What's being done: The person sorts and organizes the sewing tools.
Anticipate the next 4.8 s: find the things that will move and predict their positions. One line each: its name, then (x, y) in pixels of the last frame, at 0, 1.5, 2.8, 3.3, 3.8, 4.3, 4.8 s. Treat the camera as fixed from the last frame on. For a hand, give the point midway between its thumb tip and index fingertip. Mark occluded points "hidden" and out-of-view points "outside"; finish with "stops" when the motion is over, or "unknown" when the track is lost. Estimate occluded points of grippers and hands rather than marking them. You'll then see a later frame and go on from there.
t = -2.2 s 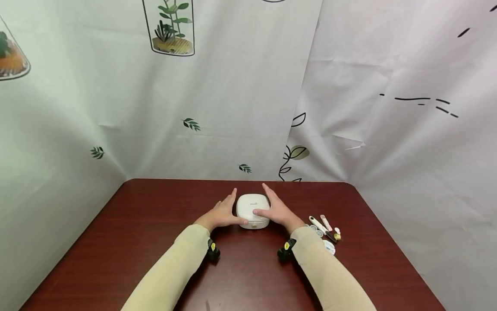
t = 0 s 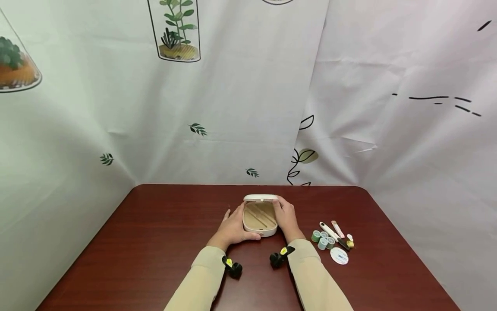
tan divider tray: (260, 216) (260, 216) (260, 216) (266, 217) (268, 216) (264, 210) (237, 205)
right hand: (268, 199) (272, 201) (265, 219) stops

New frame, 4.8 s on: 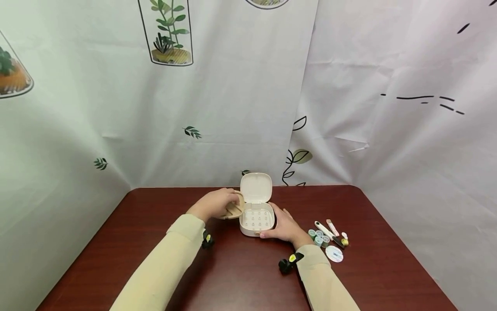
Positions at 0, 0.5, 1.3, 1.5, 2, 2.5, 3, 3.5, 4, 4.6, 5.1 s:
tan divider tray: (232, 206) (222, 213) (224, 202) (224, 202) (219, 202) stops
light blue thread spool: (318, 241) (318, 241) (318, 241) (318, 241) (318, 241) (318, 241) (318, 241) (318, 241) (318, 242) (317, 241) (299, 227)
left hand: (225, 212) (217, 219) (220, 206) (221, 203) (239, 205) (247, 219) stops
right hand: (259, 220) (259, 220) (258, 221) (257, 221) (258, 221) (259, 222) (268, 218) (307, 234) (314, 244) (313, 244) (294, 230)

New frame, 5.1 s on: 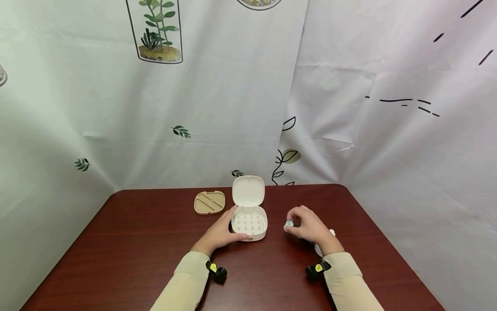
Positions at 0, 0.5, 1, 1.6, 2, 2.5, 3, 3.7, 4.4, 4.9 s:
light blue thread spool: (289, 225) (270, 213) (253, 210) (246, 212) (243, 214) stops
right hand: (285, 228) (265, 215) (248, 212) (239, 216) (236, 216) (236, 217) (237, 218) (237, 213) (277, 211) (295, 229)

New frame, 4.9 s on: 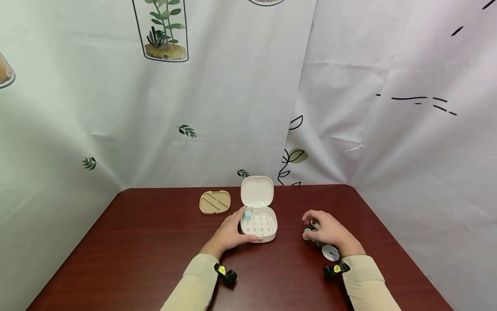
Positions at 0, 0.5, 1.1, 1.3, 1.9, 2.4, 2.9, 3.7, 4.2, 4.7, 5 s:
light green thread spool: (308, 234) (308, 232) (293, 216) (287, 211) (270, 209) (261, 211) (257, 213) stops
right hand: (302, 231) (304, 235) (288, 218) (282, 212) (264, 210) (255, 213) (251, 214) (250, 216) (253, 214) (281, 210) (298, 216)

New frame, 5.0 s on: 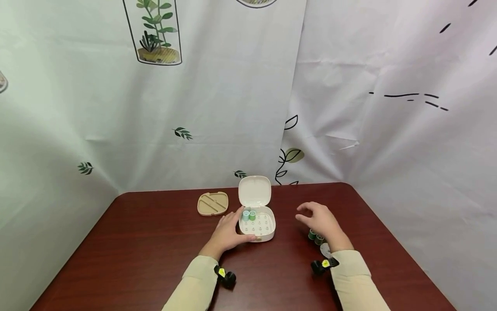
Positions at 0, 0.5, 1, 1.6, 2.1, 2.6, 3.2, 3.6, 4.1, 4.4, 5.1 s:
dark green thread spool: (312, 236) (312, 236) (312, 234) (308, 227) (288, 212) (270, 208) (262, 211) (260, 213) stops
right hand: (295, 215) (308, 226) (308, 231) (306, 228) (284, 212) (266, 209) (257, 214) (254, 216) (254, 216) (254, 216) (291, 213)

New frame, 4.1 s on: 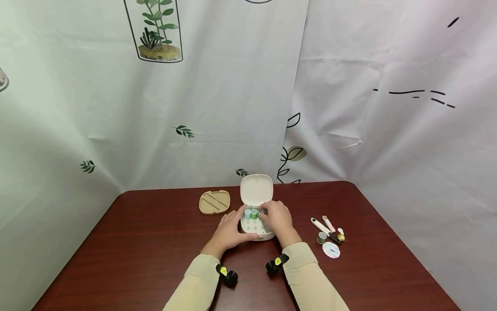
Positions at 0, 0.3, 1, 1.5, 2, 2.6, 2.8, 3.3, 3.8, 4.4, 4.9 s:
olive thread spool: (322, 238) (322, 238) (322, 238) (321, 238) (319, 236) (286, 213) (278, 208) (269, 210) (268, 211) stops
right hand: (255, 214) (256, 215) (294, 212) (317, 237) (317, 238) (282, 213) (273, 209) (264, 212) (264, 215) (263, 217) (265, 208)

